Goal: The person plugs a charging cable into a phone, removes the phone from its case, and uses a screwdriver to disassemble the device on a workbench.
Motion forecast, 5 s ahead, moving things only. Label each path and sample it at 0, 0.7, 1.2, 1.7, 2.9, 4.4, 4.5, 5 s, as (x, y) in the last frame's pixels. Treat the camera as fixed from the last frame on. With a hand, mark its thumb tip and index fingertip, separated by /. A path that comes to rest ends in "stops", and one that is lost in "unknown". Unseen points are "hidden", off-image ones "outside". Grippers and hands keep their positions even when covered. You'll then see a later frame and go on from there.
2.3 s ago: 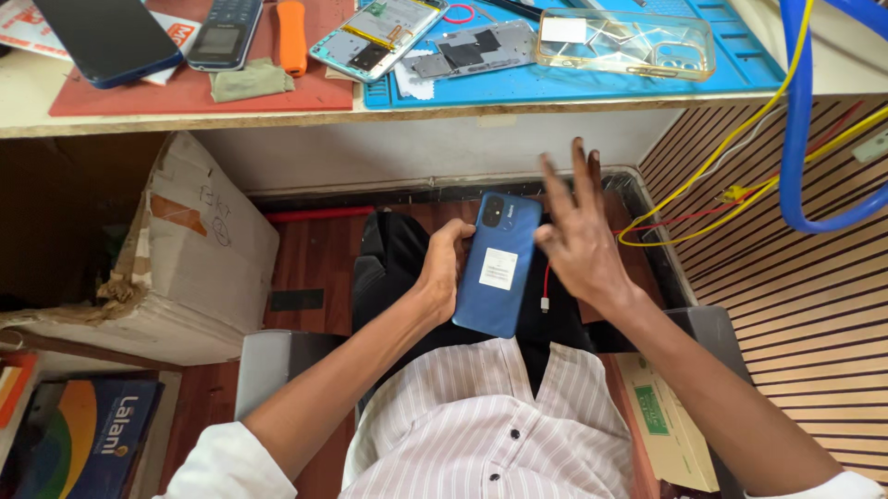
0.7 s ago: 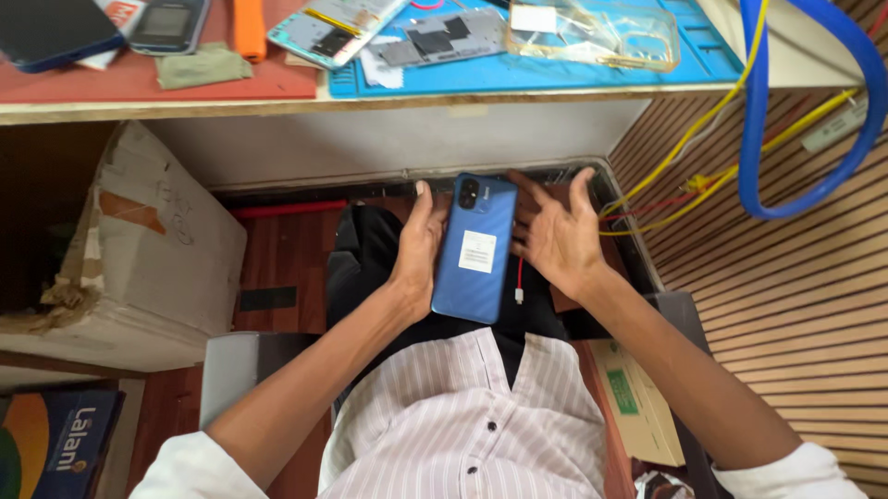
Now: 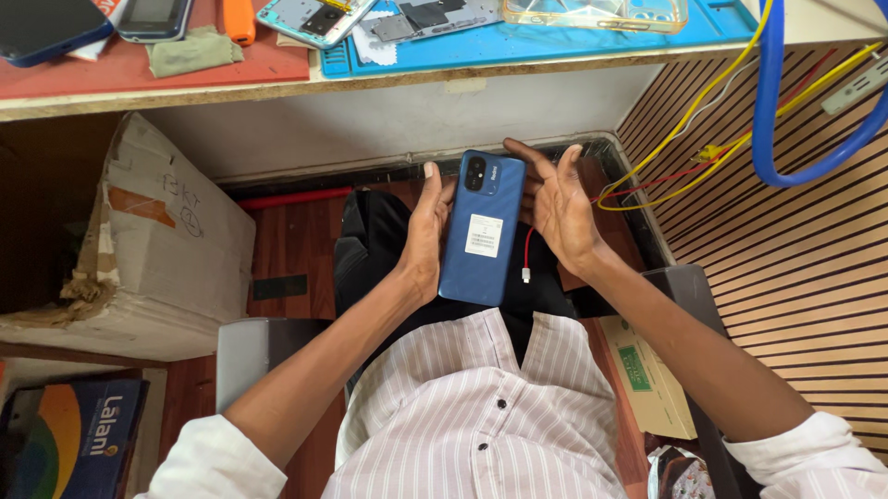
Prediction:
left hand: (428, 165)/(489, 179) (446, 172)/(502, 198) (484, 192)/(502, 206) (454, 180)/(497, 202) (434, 171)/(490, 169) (460, 193)/(514, 203) (461, 194)/(514, 205) (468, 194)/(514, 206)
right hand: (582, 148)/(504, 144) (515, 181)/(497, 183) (529, 164)/(498, 180) (536, 159)/(496, 184) (502, 193)/(516, 122) (523, 165)/(496, 162) (509, 175)/(496, 162) (493, 207)/(502, 172)

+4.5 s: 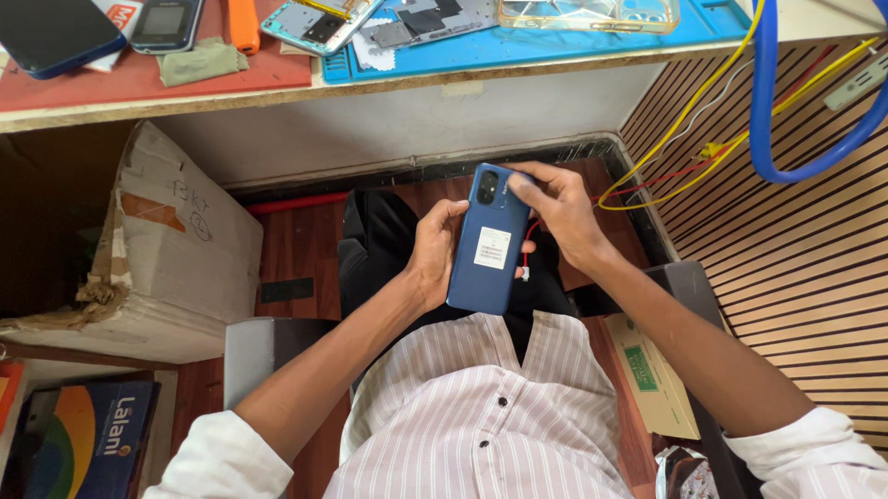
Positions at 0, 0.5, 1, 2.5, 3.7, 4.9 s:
blue Redmi smartphone: (490, 240) (497, 239) (492, 240) (482, 231) (480, 227) (477, 215)
left hand: (463, 200)/(515, 210) (470, 200)/(516, 211) (468, 200)/(514, 212) (449, 193)/(498, 191) (429, 167)/(505, 187) (493, 218)/(458, 166)
right hand: (511, 181)/(498, 169) (495, 212)/(504, 178) (500, 212)/(500, 176) (626, 134)/(530, 135) (571, 151)/(536, 186) (502, 199)/(492, 186)

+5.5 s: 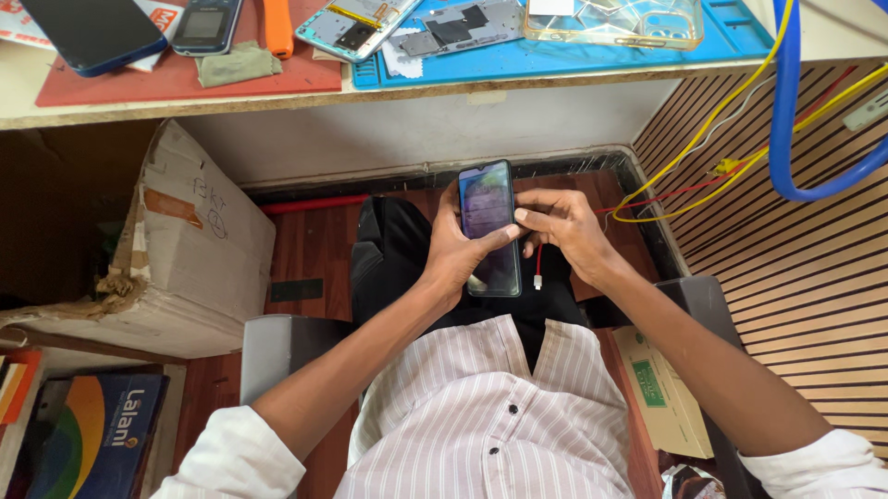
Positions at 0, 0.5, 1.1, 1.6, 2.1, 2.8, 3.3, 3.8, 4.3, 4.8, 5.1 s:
blue Redmi smartphone: (490, 229) (488, 226) (492, 237) (487, 247) (508, 216) (492, 221) (494, 220) (494, 219) (494, 218) (493, 218) (483, 230)
left hand: (517, 232)/(470, 179) (518, 231)/(469, 175) (504, 219)/(484, 194) (484, 225)/(493, 229) (480, 193)/(496, 206) (462, 193)/(489, 212) (462, 190)/(486, 210) (461, 191)/(490, 213) (461, 191)/(488, 212) (460, 191)/(488, 212) (467, 199)/(489, 204)
right hand: (520, 212)/(508, 209) (523, 209)/(507, 206) (522, 211)/(506, 208) (518, 237)/(492, 218) (520, 214)/(518, 199) (520, 216)/(509, 202) (521, 215)/(506, 199) (518, 213)/(507, 199) (520, 212)/(508, 198) (518, 211)/(507, 198) (508, 225)/(504, 188)

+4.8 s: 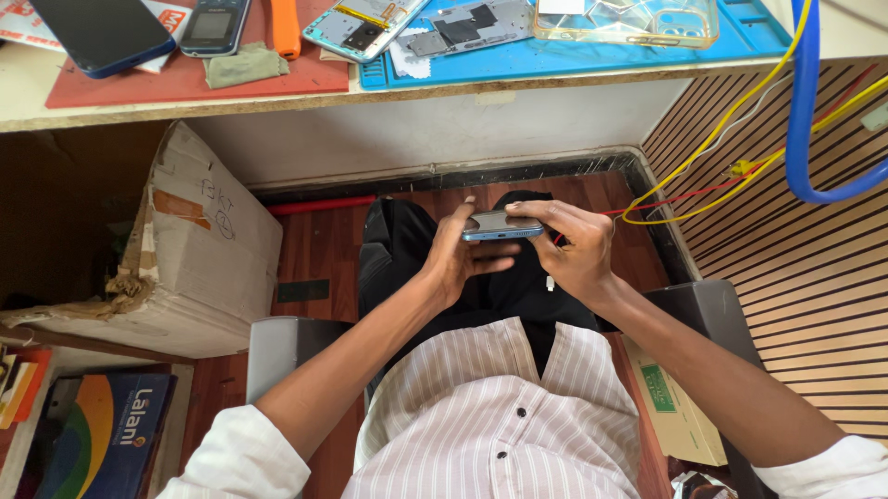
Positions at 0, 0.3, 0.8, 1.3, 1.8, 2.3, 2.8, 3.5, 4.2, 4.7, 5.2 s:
blue Redmi smartphone: (502, 226) (492, 238) (481, 228) (482, 232) (494, 238) (484, 233) (491, 238) (506, 245) (509, 247) stops
clear yellowed phone case: (627, 18) (627, 18) (627, 18) (627, 18) (627, 18) (634, 4) outside (711, 53) stops
left hand: (469, 198)/(497, 219) (476, 207)/(497, 211) (475, 183)/(493, 199) (476, 180)/(502, 206) (496, 193)/(505, 200) (464, 178)/(511, 193) (454, 180)/(517, 193) (476, 198)/(538, 215) (481, 202)/(545, 214) stops
right hand: (528, 219)/(516, 207) (517, 233)/(514, 197) (527, 313)/(495, 213) (523, 315)/(532, 205) (617, 119)/(630, 74) (633, 30)/(636, 23) outside (531, 194)/(520, 169) (537, 195)/(524, 179) stops

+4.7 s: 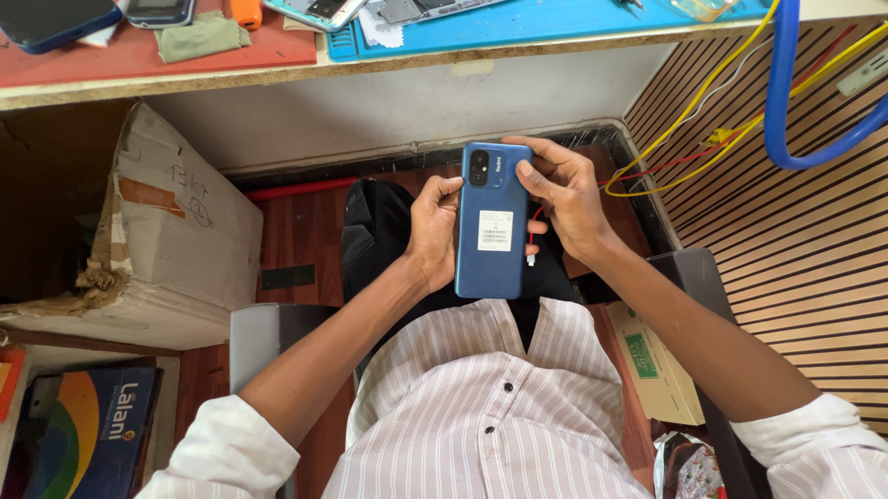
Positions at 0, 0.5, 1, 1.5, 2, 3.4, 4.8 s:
blue Redmi smartphone: (493, 220) (493, 222) (490, 227) (490, 221) (488, 195) (443, 220) (462, 225)
clear yellowed phone case: (703, 7) (703, 7) (703, 7) (703, 7) outside (479, 189) (454, 190)
left hand: (459, 178)/(528, 189) (458, 179)/(526, 188) (458, 183)/(524, 197) (458, 175)/(519, 193) (455, 141)/(529, 147) (474, 206)/(484, 193) (450, 180)/(438, 164)
right hand: (519, 166)/(504, 145) (518, 168)/(505, 147) (514, 173)/(501, 153) (511, 169)/(506, 134) outside (523, 148)/(509, 122) (487, 226)/(480, 199)

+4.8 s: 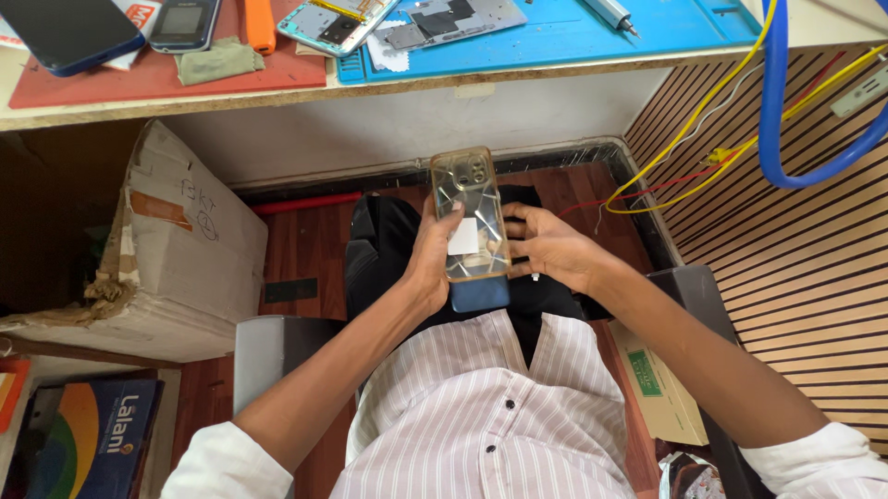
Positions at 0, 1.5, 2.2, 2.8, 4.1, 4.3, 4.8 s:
blue Redmi smartphone: (472, 247) (540, 194) (502, 227) (487, 231) (495, 241) (477, 229) (466, 214)
clear yellowed phone case: (469, 215) (472, 240) (474, 248) (482, 236) (493, 242) (477, 228) (467, 214)
left hand: (460, 203)/(448, 187) (425, 195)/(470, 195) (417, 191)/(467, 189) (443, 199)/(447, 196) (464, 212)/(446, 200) (445, 205)/(433, 194) (428, 193)/(417, 189)
right hand: (496, 248)/(489, 221) (545, 182)/(523, 170) (491, 257)/(493, 200) (478, 265)/(486, 212) (534, 249)/(515, 236) (528, 253)/(506, 231) (499, 267)/(492, 214)

